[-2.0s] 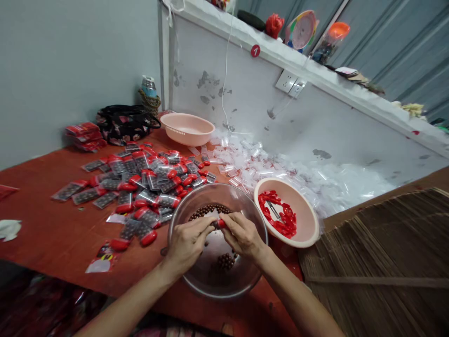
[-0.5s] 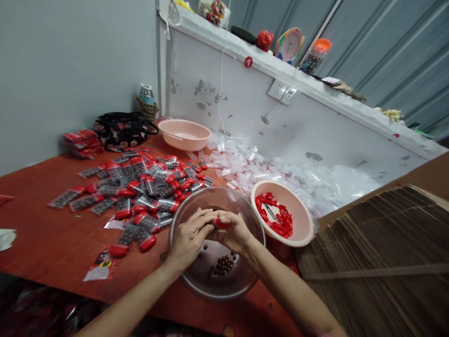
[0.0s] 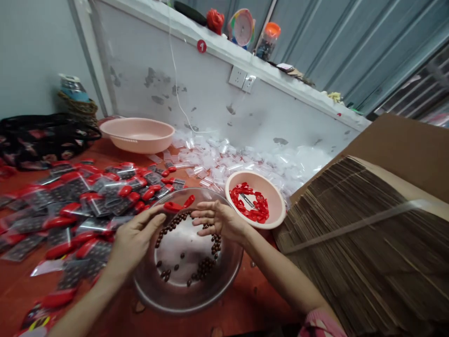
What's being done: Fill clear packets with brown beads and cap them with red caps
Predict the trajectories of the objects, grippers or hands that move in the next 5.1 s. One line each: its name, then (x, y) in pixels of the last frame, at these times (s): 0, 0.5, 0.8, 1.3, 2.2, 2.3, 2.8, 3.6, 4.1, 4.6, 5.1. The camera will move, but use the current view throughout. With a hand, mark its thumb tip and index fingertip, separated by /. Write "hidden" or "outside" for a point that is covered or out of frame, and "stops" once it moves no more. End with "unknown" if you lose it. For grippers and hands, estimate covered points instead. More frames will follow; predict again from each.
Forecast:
clear plastic bowl of brown beads: (187, 251) (187, 251) (187, 251) (187, 251) (185, 244) (187, 249) (174, 249) (149, 235) (149, 234) (148, 237) (153, 236)
bead packet with red cap: (168, 212) (194, 224) (191, 222) (108, 183) hidden hidden hidden hidden hidden hidden hidden
clear bead packet: hidden hidden hidden hidden hidden hidden hidden (191, 188) (179, 235) (158, 246) (170, 238)
left hand: (165, 216)/(166, 206) (189, 225)/(196, 217) (187, 223)/(193, 213) (121, 182)/(117, 170) (130, 279)/(124, 253) (141, 282)/(123, 255) (127, 237)/(122, 214) (111, 205)/(115, 182) (111, 204)/(116, 183) (108, 204)/(111, 183) (166, 240)/(173, 227)
right hand: (216, 201)/(200, 207) (200, 221)/(190, 224) (196, 216)/(185, 221) (202, 177)/(199, 177) (191, 176)/(192, 175) (193, 176)/(192, 174) (193, 183)/(193, 183) (187, 193)/(180, 185) (179, 238)/(182, 237) (161, 260)/(151, 244) (172, 250)/(172, 236)

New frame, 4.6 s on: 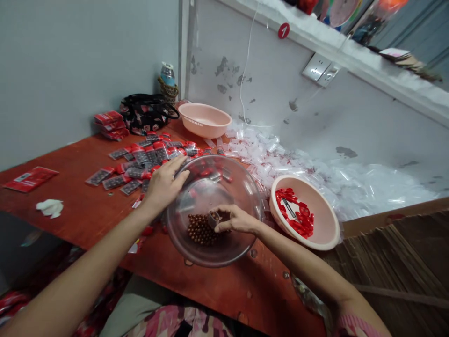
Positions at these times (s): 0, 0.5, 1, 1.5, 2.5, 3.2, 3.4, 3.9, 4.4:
clear bead packet: (214, 220) (229, 218) (233, 217) (235, 217) (234, 227) (224, 201) (215, 196) (230, 213) (229, 228)
red plastic cap: hidden hidden hidden (281, 194) (251, 230) (238, 206) (245, 203) (240, 211) (236, 226)
left hand: (191, 173)/(193, 157) (228, 219)/(231, 209) (239, 222)/(232, 213) (241, 218)/(234, 208) (234, 231)/(241, 217) (222, 204)/(228, 196) (218, 198)/(222, 188) (230, 216)/(238, 208) (226, 232)/(236, 221)
right hand: (217, 233)/(208, 216) (230, 229)/(229, 217) (308, 199)/(304, 197) (282, 197)/(281, 196) (252, 239)/(237, 223) (241, 213)/(227, 201) (245, 207)/(235, 194) (243, 216)/(235, 203) (242, 235)/(232, 218)

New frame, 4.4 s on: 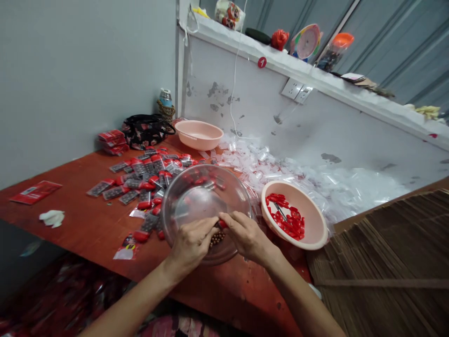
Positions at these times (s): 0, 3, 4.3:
clear bead packet: hidden (243, 185) (220, 220)
left hand: (214, 230)/(223, 220) (185, 213)/(186, 197) (176, 216)/(159, 196)
right hand: (228, 231)/(218, 215) (247, 192)/(246, 187) (223, 218)/(223, 219)

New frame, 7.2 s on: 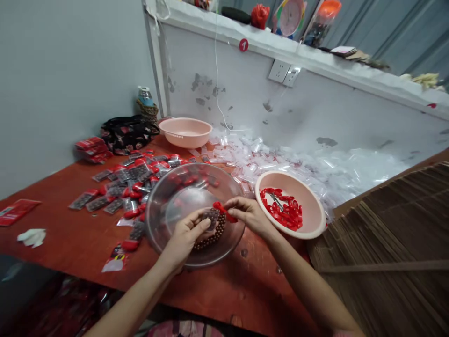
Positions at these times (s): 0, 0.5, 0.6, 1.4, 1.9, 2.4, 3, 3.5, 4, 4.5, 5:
clear bead packet: (210, 219) (207, 222) (203, 220) (200, 208) (197, 207) (203, 211) (200, 215) (193, 209) (200, 212) stops
red plastic cap: (222, 209) (219, 214) (219, 220) (216, 202) (217, 217) (215, 201) (209, 216) (215, 211) (210, 207) (211, 212) (208, 208)
left hand: (212, 219)/(214, 209) (205, 224)/(212, 214) (202, 222)/(211, 212) (197, 209)/(204, 201) (196, 209)/(203, 201) (200, 213)/(207, 206) (197, 215)/(203, 208) (193, 211)/(200, 204) (198, 213)/(206, 207) stops
right hand: (231, 211)/(227, 206) (223, 225)/(216, 204) (224, 228)/(212, 208) (219, 213)/(211, 199) (225, 222)/(215, 214) (216, 210)/(210, 201) (214, 226)/(205, 212) (218, 219)/(213, 209) (215, 216)/(209, 205) (215, 217)/(212, 211) (213, 214)/(207, 203)

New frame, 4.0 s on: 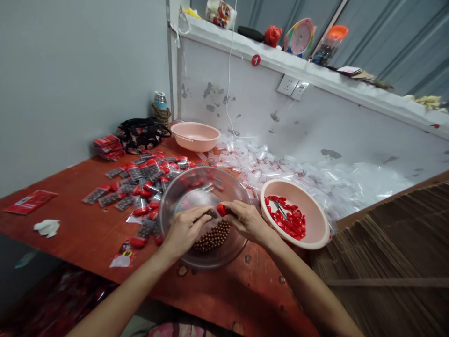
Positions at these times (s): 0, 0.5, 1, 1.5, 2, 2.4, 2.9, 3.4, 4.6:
clear bead packet: (211, 213) (213, 216) (214, 215) (212, 215) (216, 221) (217, 225) (217, 215) (212, 212) (219, 224)
red plastic cap: (221, 210) (222, 214) (220, 210) (219, 211) (224, 219) (223, 224) (223, 212) hidden (224, 219)
left hand: (210, 215)/(217, 209) (210, 216)/(217, 210) (210, 217)/(216, 209) (209, 217)/(215, 210) (211, 223)/(219, 215) (214, 224)/(222, 218) (216, 216)/(222, 209) (216, 213)/(218, 201) (217, 225)/(225, 212)
right hand: (225, 218)/(220, 208) (226, 219)/(222, 213) (225, 216)/(218, 206) (224, 218)/(217, 204) (227, 227)/(220, 212) (229, 230)/(222, 212) (228, 219)/(220, 205) (223, 216)/(211, 199) (225, 219)/(213, 216)

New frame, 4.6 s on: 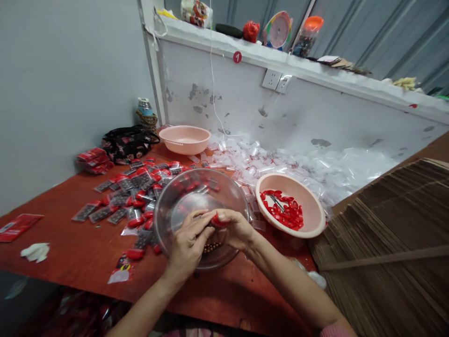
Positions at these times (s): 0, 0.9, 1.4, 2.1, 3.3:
clear bead packet: (213, 226) (146, 179) hidden hidden hidden
red plastic cap: (218, 220) (151, 173) hidden hidden hidden
clear bead packet: hidden (257, 220) (262, 231) (211, 226) (205, 229)
left hand: (211, 227)/(219, 213) (152, 177)/(145, 171) (192, 226)/(192, 206) (212, 227)/(211, 221) (177, 236)/(169, 214)
right hand: (219, 220)/(207, 218) (260, 225)/(254, 217) (262, 236)/(259, 220) (220, 231)/(212, 219) (209, 240)/(197, 225)

